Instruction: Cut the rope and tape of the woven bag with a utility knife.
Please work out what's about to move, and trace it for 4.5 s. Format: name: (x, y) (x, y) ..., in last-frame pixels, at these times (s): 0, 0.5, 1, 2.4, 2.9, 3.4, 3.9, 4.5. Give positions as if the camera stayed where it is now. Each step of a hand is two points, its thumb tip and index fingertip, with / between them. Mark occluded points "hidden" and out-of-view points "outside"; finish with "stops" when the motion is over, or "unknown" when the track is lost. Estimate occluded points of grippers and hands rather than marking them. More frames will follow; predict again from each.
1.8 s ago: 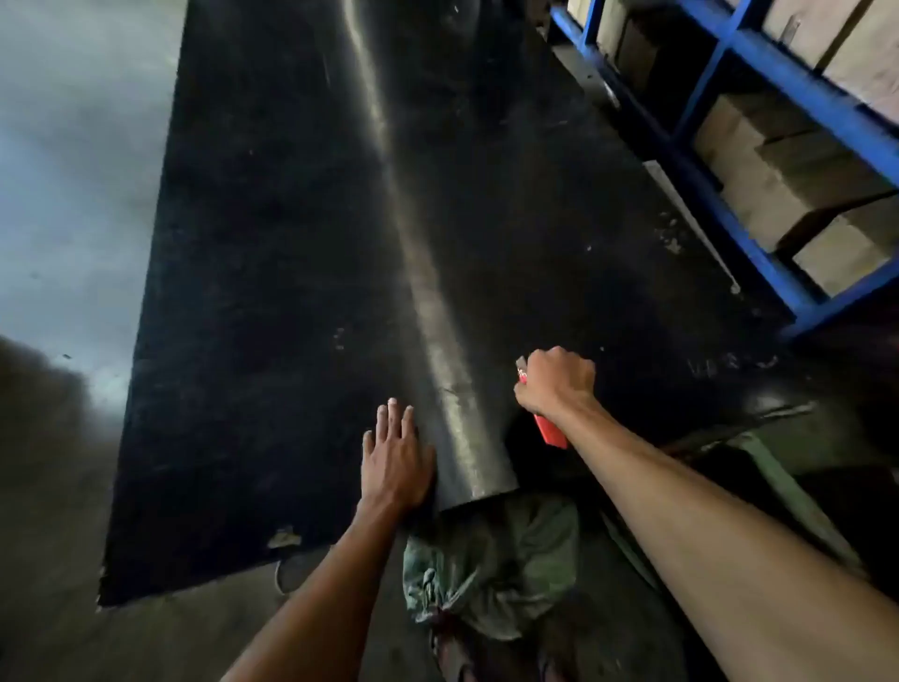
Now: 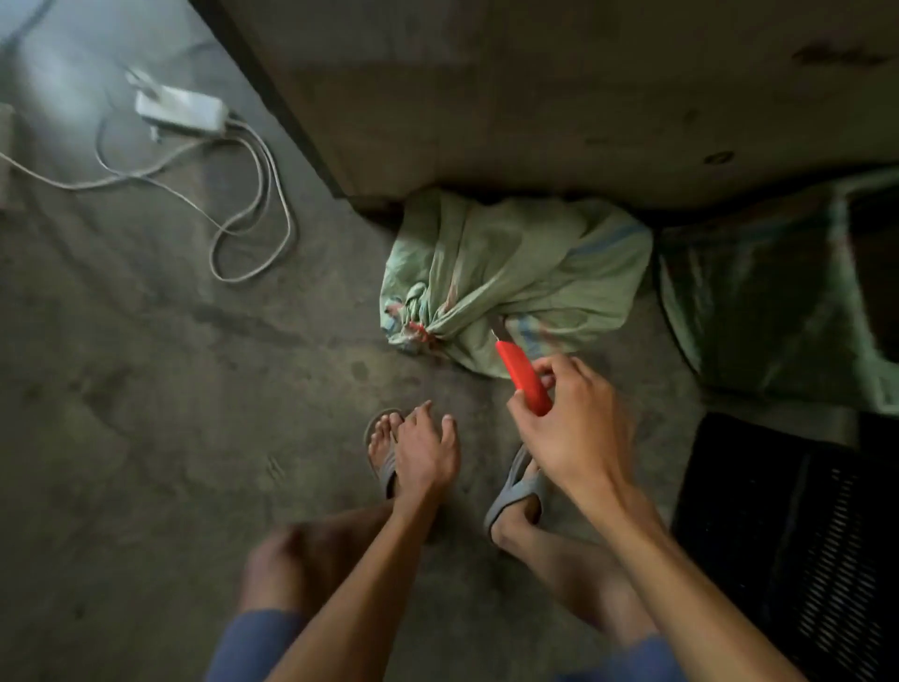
red utility knife: (521, 374) (468, 334) (498, 340) (576, 366) (550, 360) (549, 370) (552, 373) (558, 357)
green woven bag with stripes: (513, 281) (513, 281) (508, 293) (517, 324) (493, 328) (492, 336) stops
right hand: (516, 389)/(528, 370) (463, 343)/(472, 334) (493, 346)/(499, 337) (569, 376)/(571, 350) (545, 372)/(555, 356) (534, 376)/(550, 361) (536, 374)/(553, 366) (541, 359)/(562, 346)

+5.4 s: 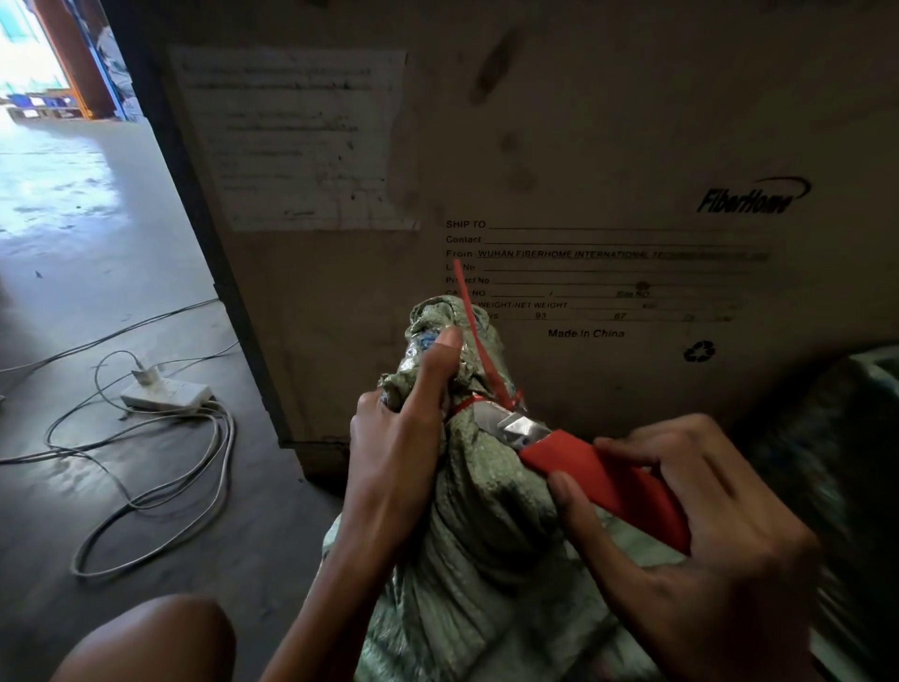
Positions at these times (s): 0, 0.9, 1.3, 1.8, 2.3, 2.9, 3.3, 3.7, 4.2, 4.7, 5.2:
red utility knife: (587, 475) (590, 451) (642, 410) (652, 400) (617, 413) (566, 428) (529, 472) (582, 412) (577, 422) (558, 445) (680, 408)
green woven bag with stripes: (478, 555) (512, 536) (539, 546) (551, 544) (515, 540) (508, 518) (464, 495) (487, 507) (515, 515) (503, 516) (523, 531)
left hand: (464, 331)/(469, 405) (472, 361)/(487, 438) (517, 387)/(524, 478) (548, 384)/(534, 402) (490, 374)/(540, 397) (468, 354)/(497, 381) (361, 330)/(410, 352) (424, 340)/(459, 368) (485, 341)/(479, 396) (445, 341)/(454, 380) (497, 366)/(530, 417)
right hand: (557, 470)/(596, 458) (567, 451)/(603, 448) (611, 397)/(660, 416) (671, 400)/(652, 422) (643, 409)/(604, 426) (582, 423)/(576, 458) (520, 470)/(560, 514) (607, 418)/(599, 460) (597, 421)/(608, 472) (569, 440)/(590, 500) (605, 422)/(606, 407)

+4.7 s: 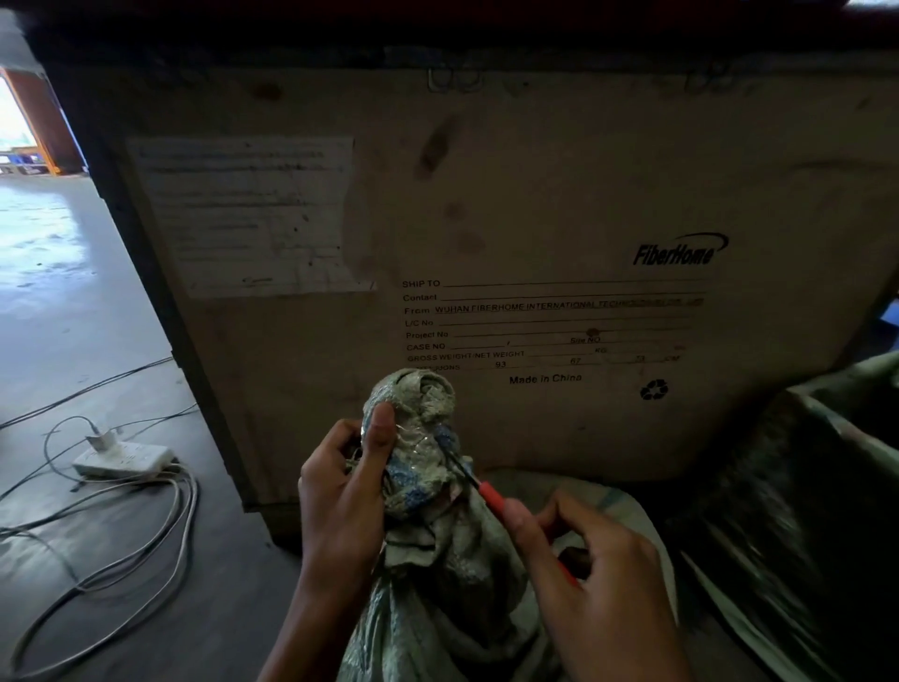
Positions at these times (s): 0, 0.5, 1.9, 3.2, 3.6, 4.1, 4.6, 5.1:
red utility knife: (501, 509) (610, 467) (648, 454) (496, 517) (487, 524) (482, 527) (568, 503) (570, 502)
green woven bag with stripes: (457, 584) (476, 598) (511, 604) (449, 589) (452, 595) (451, 591) (468, 603) (496, 665)
left hand: (393, 409)/(408, 443) (444, 431)/(483, 476) (492, 504)/(456, 445) (401, 399)/(436, 436) (414, 407)/(437, 444) (407, 406)/(412, 447) (418, 419)/(425, 447) (493, 453)/(516, 485)
right hand: (508, 507)/(537, 562) (541, 487)/(547, 466) (615, 455)/(606, 459) (491, 548)/(468, 505) (480, 548)/(456, 501) (480, 555)/(459, 514) (510, 514)/(532, 486) (510, 572)/(522, 513)

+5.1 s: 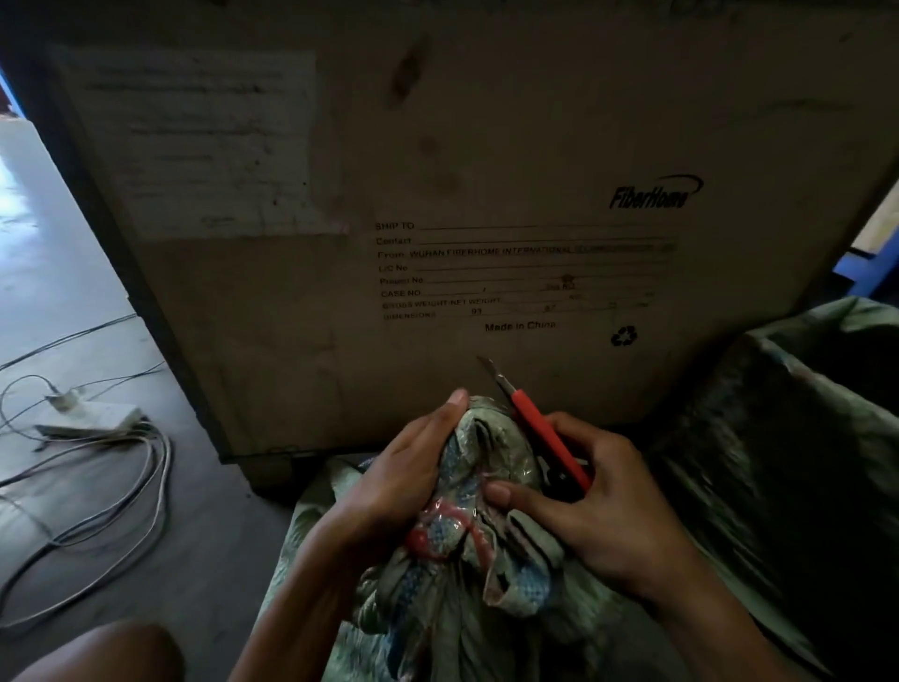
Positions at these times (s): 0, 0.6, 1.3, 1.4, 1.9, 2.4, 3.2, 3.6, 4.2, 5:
red utility knife: (542, 429) (535, 439) (524, 408) (508, 417) (499, 422) (499, 417) (494, 428) (498, 474) (589, 417) (679, 486)
green woven bag with stripes: (471, 577) (458, 603) (456, 508) (455, 507) (454, 501) (455, 498) (456, 494) (447, 501) (478, 518) (491, 589)
left hand: (468, 388)/(491, 421) (443, 421)/(435, 402) (423, 371)/(415, 390) (421, 369)/(415, 382) (431, 363)/(426, 369) (430, 365)/(423, 384) (424, 373)/(422, 380) (408, 367)/(398, 371) (477, 374)/(481, 402) (521, 430)/(495, 433)
right hand: (484, 493)/(496, 441) (494, 503)/(481, 448) (502, 434)/(504, 364) (493, 442)/(486, 380) (487, 447)/(496, 373) (482, 446)/(476, 387) (480, 453)/(487, 373) (480, 491)/(475, 415) (530, 444)/(551, 395) (662, 494)/(681, 479)

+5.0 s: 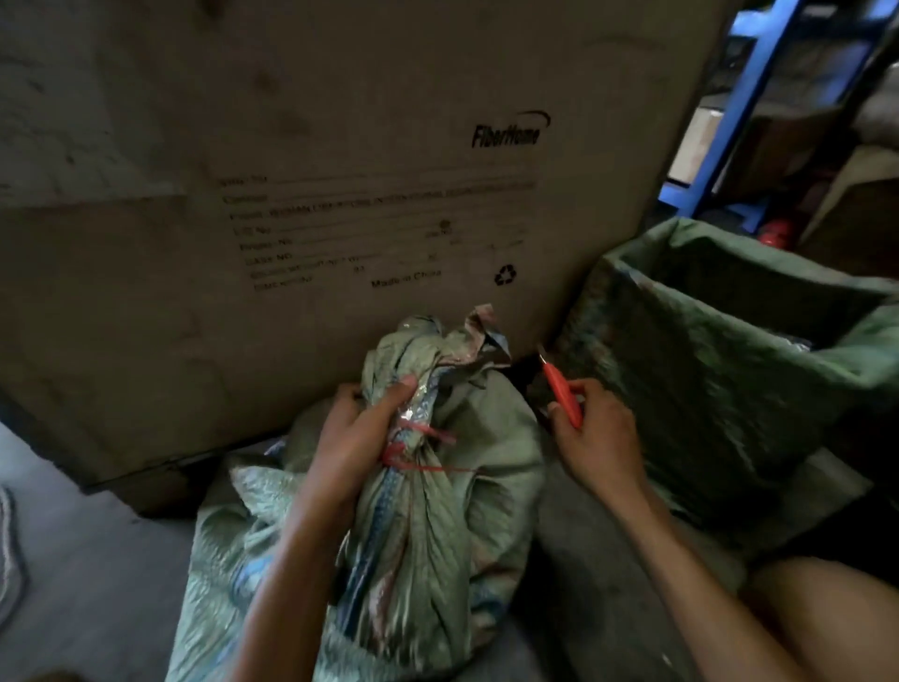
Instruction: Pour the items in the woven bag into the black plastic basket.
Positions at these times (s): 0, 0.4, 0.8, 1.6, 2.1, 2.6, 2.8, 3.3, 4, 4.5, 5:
red utility knife: (562, 392) (584, 594) (576, 599) stops
green woven bag with stripes: (414, 527) (411, 549) (402, 545) (366, 487) (383, 457) (397, 459) (403, 461) (410, 476) (385, 465) (374, 436) (384, 492)
left hand: (418, 373)/(395, 383) (499, 390)/(461, 391) (447, 381)/(419, 399) (301, 385)/(333, 401) (278, 368)/(318, 370) (344, 382)/(333, 326) (351, 377)/(323, 338) (408, 409)/(355, 326) (278, 422)/(268, 424) (175, 401)/(181, 425) (353, 418)/(326, 417)
right hand: (551, 405)/(564, 388) (579, 607)/(600, 597) (563, 580)/(584, 574) (408, 388)/(406, 376) (442, 354)/(444, 343) (458, 364)/(460, 331) (469, 361)/(469, 327) (472, 360)/(470, 334) (477, 370)/(473, 338) (560, 334)/(547, 313) (487, 361)/(490, 358)

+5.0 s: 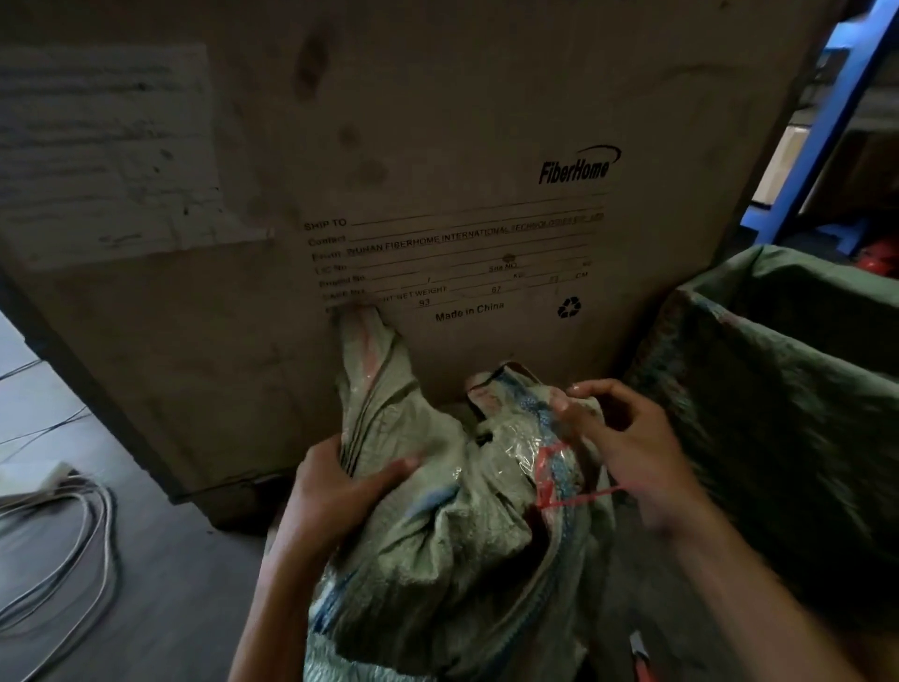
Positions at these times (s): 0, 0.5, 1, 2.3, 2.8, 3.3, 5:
green woven bag with stripes: (449, 534) (459, 531) (470, 465) hidden hidden hidden outside
left hand: (420, 454)/(393, 451) (352, 452)/(329, 470) (406, 405)/(411, 413) unknown
right hand: (558, 402)/(560, 399) (630, 427)/(631, 419) (583, 376)/(569, 371) unknown

